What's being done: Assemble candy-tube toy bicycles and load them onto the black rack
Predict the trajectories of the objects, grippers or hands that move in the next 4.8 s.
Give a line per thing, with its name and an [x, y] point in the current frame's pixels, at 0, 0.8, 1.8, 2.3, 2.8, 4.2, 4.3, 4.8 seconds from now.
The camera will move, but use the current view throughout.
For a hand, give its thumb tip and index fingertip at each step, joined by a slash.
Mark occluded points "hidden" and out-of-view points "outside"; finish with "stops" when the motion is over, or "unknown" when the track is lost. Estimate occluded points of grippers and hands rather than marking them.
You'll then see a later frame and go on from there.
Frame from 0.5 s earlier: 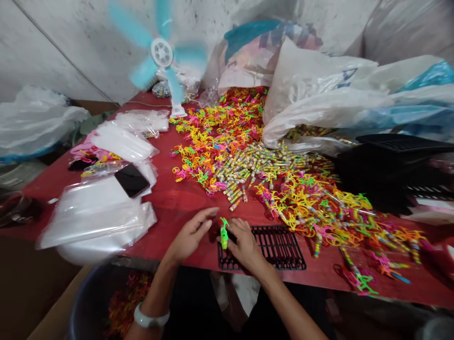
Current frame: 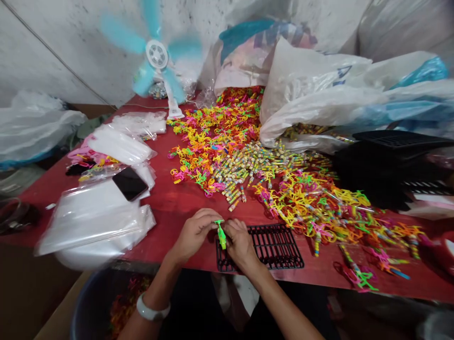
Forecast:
yellow toy bicycle with red wheels: hidden [272, 198] [257, 248] [251, 273] [230, 271] [233, 275] stops
yellow toy bicycle with pink handlebar: hidden hidden hidden hidden hidden [244, 206] [245, 208] [240, 223]
left hand: [218, 224]/[225, 224] [211, 218]/[217, 209] [244, 226]/[246, 221] [238, 243]/[253, 246] [229, 232]/[238, 227] [232, 213]/[234, 204] [234, 211]/[237, 207] [229, 214]/[232, 213]
right hand: [225, 234]/[217, 234] [266, 200]/[264, 198] [243, 246]/[245, 244] [234, 261]/[236, 259] [224, 264]/[222, 268] [245, 215]/[253, 213] [243, 218]/[251, 213] [229, 227]/[229, 225]

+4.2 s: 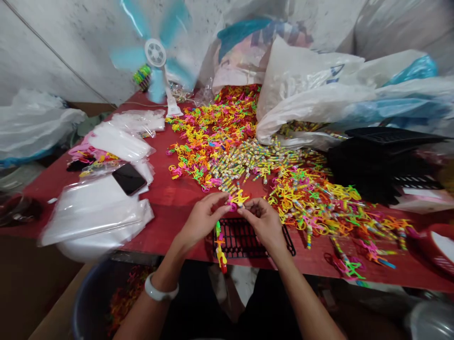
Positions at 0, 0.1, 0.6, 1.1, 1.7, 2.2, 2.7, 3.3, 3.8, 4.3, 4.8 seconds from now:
yellow toy bicycle with pink handlebar: [238, 199] [238, 200] [235, 215] [222, 215] [212, 219] stops
yellow toy bicycle with green handlebar: hidden hidden hidden hidden hidden hidden [270, 180] [247, 203] [236, 219] [218, 222] [221, 222]
left hand: [227, 206]/[229, 198] [228, 204]/[232, 201] [224, 207]/[227, 207] [229, 213]/[228, 209] [214, 214]/[218, 212] [211, 216]/[215, 212] [214, 216]/[218, 213] [222, 217]/[224, 210] [221, 216]/[218, 204] [224, 226]/[220, 207] [221, 218]/[218, 204]
right hand: [239, 208]/[247, 207] [237, 211]/[245, 206] [224, 220]/[225, 218] [228, 229]/[217, 220] [273, 199]/[270, 198] [277, 202]/[284, 201] [275, 185]/[267, 185] [244, 217]/[253, 213] [221, 227]/[221, 227] [221, 233]/[211, 229] unknown

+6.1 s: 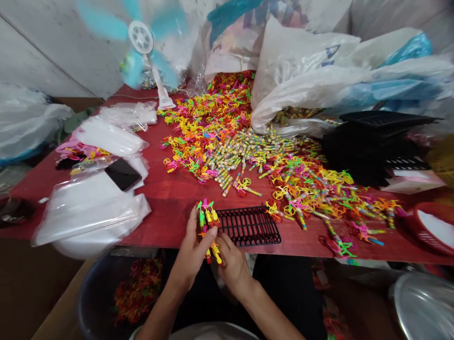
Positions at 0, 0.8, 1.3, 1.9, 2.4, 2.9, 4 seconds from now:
yellow toy bicycle with orange handlebar: [216, 251] [210, 228] stops
yellow toy bicycle with red wheels: [274, 211] [274, 211] [274, 212] [241, 235] [225, 242] [225, 244] [220, 245]
yellow toy bicycle with pink handlebar: [242, 186] [242, 186] [242, 186] [242, 186] [242, 186] [242, 186] [238, 202]
left hand: [212, 228]/[198, 205] [218, 224]/[199, 200] [215, 224]/[197, 200] [216, 226]/[199, 203] [220, 231]/[203, 205] [214, 216]/[203, 198] [220, 204]/[211, 187]
right hand: [221, 255]/[206, 236] [211, 240]/[203, 237] [288, 217]/[283, 212] [227, 238]/[228, 234] [224, 244]/[215, 235] [232, 238]/[219, 230] [229, 210]/[229, 205]

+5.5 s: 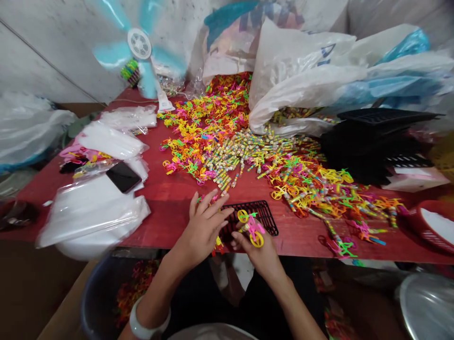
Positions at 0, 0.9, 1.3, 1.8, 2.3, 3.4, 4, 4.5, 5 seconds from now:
pink toy bicycle with yellow wheels: [251, 228] [225, 245] [225, 247] [225, 247] [228, 246] [223, 243] stops
green toy bicycle with orange handlebar: hidden hidden hidden hidden hidden [277, 190] [230, 207] [225, 211] hidden
left hand: [221, 221]/[233, 211] [219, 223]/[223, 206] [219, 225]/[226, 225] [224, 228]/[226, 230] [224, 226]/[228, 227] [218, 217]/[226, 213] [225, 203]/[226, 191] [232, 210]/[227, 197] [226, 209]/[220, 193]
right hand: [233, 234]/[237, 230] [225, 240]/[218, 238] [224, 243]/[215, 233] [229, 245]/[216, 233] [227, 242]/[216, 230] [279, 199]/[283, 202] [231, 215]/[225, 210] [233, 215]/[223, 214] [277, 202]/[279, 205]

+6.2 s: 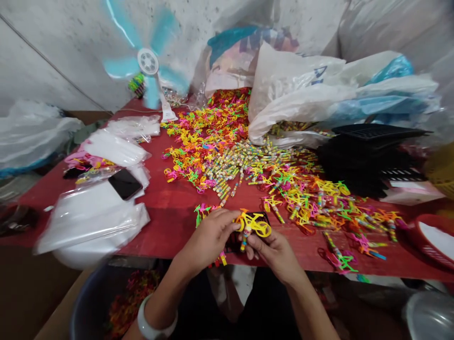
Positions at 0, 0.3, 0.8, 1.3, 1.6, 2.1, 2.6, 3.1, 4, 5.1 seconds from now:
yellow toy bicycle with yellow wheels: [253, 225] [247, 229] [236, 245] [230, 252] stops
yellow and pink toy bicycle: hidden hidden hidden hidden hidden hidden [274, 201] [254, 206] [229, 218] [228, 216]
left hand: [237, 223]/[245, 216] [231, 222]/[237, 221] [219, 228]/[229, 222] [233, 244]/[227, 236] [232, 244]/[230, 233] [232, 241]/[227, 237] [221, 212]/[222, 200] [230, 218]/[229, 210] [232, 222]/[236, 205] [232, 221]/[229, 207]
right hand: [248, 236]/[244, 239] [239, 238]/[237, 236] [232, 249]/[226, 244] [226, 254]/[217, 242] [227, 254]/[220, 241] [227, 248]/[218, 248] [275, 209]/[277, 213] [256, 216]/[259, 218] [231, 225]/[223, 219] [306, 216]/[305, 210]

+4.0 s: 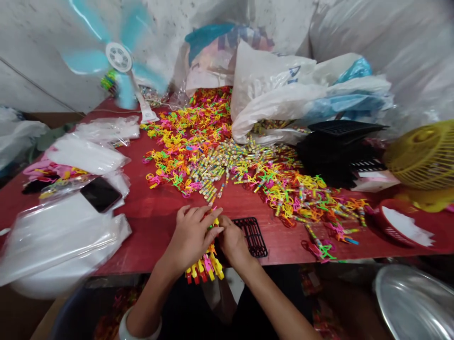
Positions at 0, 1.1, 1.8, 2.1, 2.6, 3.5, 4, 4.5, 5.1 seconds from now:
yellow toy bicycle with orange handlebar: hidden hidden [267, 203] [262, 216] [229, 257] [222, 260] [217, 260] stops
left hand: [219, 227]/[222, 209] [219, 226]/[216, 211] [219, 226]/[216, 210] [216, 224]/[216, 206] [216, 234]/[221, 216] [225, 252]/[221, 242] [220, 238]/[229, 230] [220, 240]/[225, 235] [210, 238]/[215, 215]
right hand: [219, 229]/[211, 223] [290, 212]/[289, 206] [273, 215]/[272, 216] [255, 225]/[256, 217] [224, 256]/[219, 249] [223, 254]/[213, 250] unknown

